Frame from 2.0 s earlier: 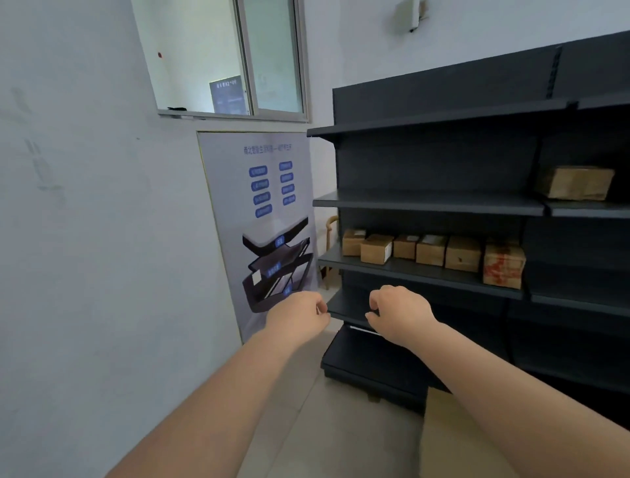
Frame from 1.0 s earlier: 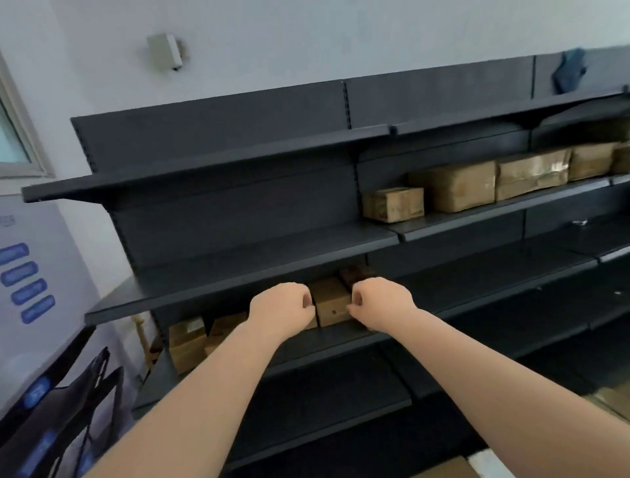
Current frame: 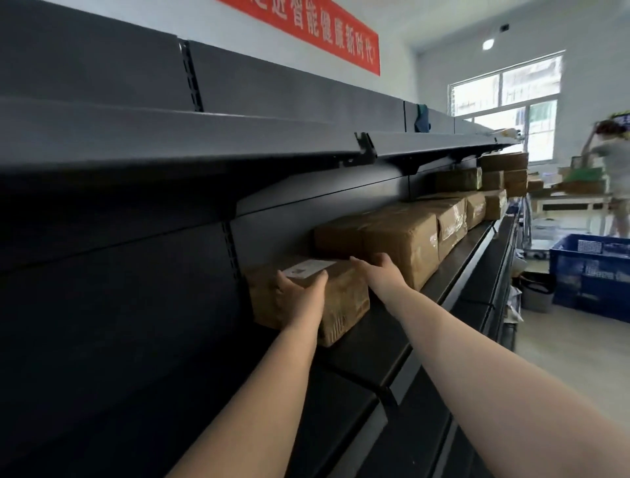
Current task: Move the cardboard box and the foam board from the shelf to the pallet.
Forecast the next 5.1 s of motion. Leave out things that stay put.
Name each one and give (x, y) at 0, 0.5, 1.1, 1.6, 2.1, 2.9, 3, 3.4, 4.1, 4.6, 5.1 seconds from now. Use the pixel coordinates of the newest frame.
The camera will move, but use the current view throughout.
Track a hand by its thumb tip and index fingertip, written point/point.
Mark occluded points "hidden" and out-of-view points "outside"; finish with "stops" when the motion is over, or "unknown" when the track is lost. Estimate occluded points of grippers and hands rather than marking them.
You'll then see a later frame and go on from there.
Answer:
small cardboard box with QR label: (311, 296) (334, 290) hidden hidden hidden hidden hidden hidden outside outside outside
left hand: (321, 269)/(275, 268) (335, 288)/(287, 284) unknown
right hand: (351, 255)/(375, 253) (355, 288)/(388, 275) unknown

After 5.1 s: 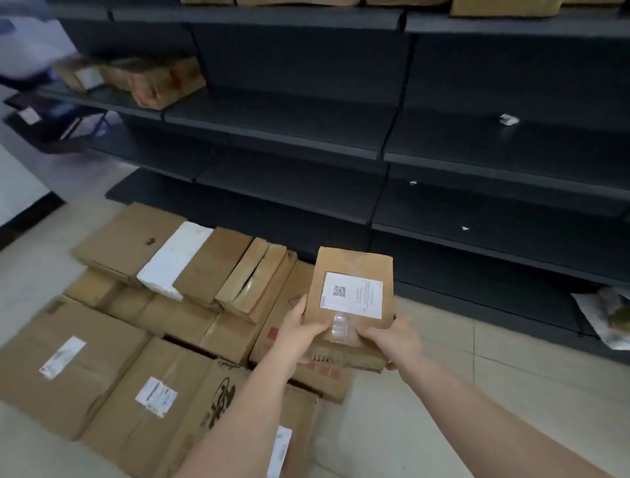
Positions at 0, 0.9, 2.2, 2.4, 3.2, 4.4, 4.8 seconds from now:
small cardboard box with QR label: (351, 306) (310, 277) hidden hidden hidden hidden hidden
plain oblong cardboard box: outside outside outside outside outside outside (189, 3)
left hand: (330, 323)/(328, 296) (299, 293)/(287, 283) outside outside outside outside (153, 15)/(108, 1)
right hand: (350, 326)/(379, 321) (314, 299)/(322, 295) outside outside outside outside (201, 9)/outside

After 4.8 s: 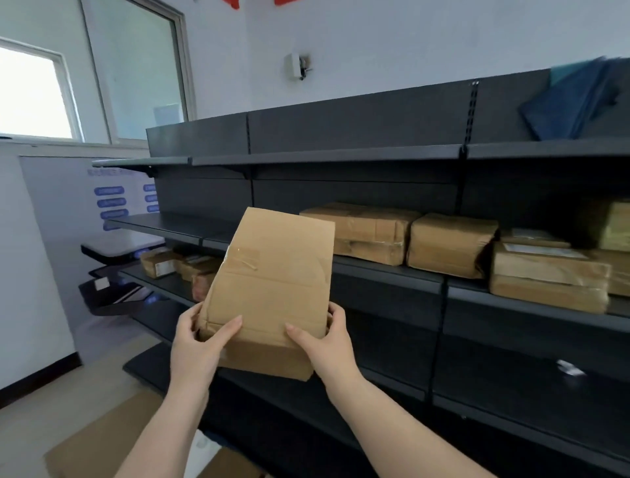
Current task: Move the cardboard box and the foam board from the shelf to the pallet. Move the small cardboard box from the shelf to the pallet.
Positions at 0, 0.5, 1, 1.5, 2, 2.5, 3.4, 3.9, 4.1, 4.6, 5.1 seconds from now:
plain oblong cardboard box: (271, 291) outside hidden hidden hidden outside outside outside outside hidden hidden
left hand: (240, 316)/(208, 298) outside unknown
right hand: (284, 322)/(319, 296) outside unknown

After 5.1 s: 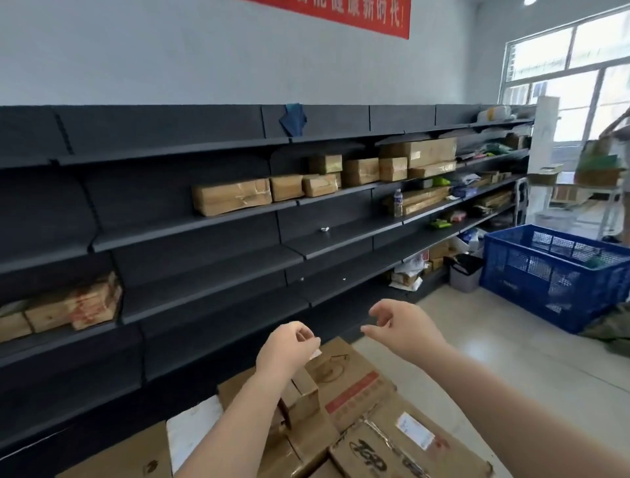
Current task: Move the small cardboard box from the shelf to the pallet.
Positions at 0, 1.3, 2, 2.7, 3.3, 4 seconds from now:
left hand: (318, 335)/(316, 336) (423, 209)/(422, 211) (350, 193)/(349, 199) (286, 185)/(284, 190) (259, 184)/(252, 192) (250, 183)/(242, 191)
right hand: (359, 324)/(366, 311) (446, 200)/(443, 202) (358, 193)/(353, 194) (293, 179)/(289, 178) (264, 182)/(258, 178) (263, 179)/(254, 177)

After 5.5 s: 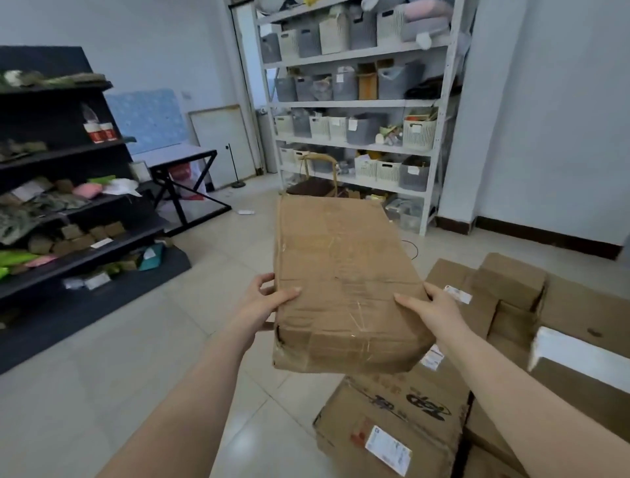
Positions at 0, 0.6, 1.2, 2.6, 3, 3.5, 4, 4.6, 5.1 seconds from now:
large taped cardboard box: (345, 281) (250, 222) (292, 200) (475, 266) (476, 301) (479, 307) (493, 305) (492, 267) hidden
left hand: (302, 286)/(281, 273) (214, 223)/(215, 219) (270, 196)/(270, 192) (455, 268)/(460, 261) (462, 284)/(465, 282) (474, 286)/(486, 278) (474, 286)/(486, 278) (488, 253)/(495, 254) (515, 165)/(528, 168)
right hand: (392, 295)/(401, 287) (272, 228)/(281, 223) (302, 196)/(316, 197) (456, 264)/(464, 293) (456, 304)/(468, 327) (460, 308)/(466, 338) (476, 314)/(492, 339) (478, 276)/(489, 291) (485, 177)/(496, 182)

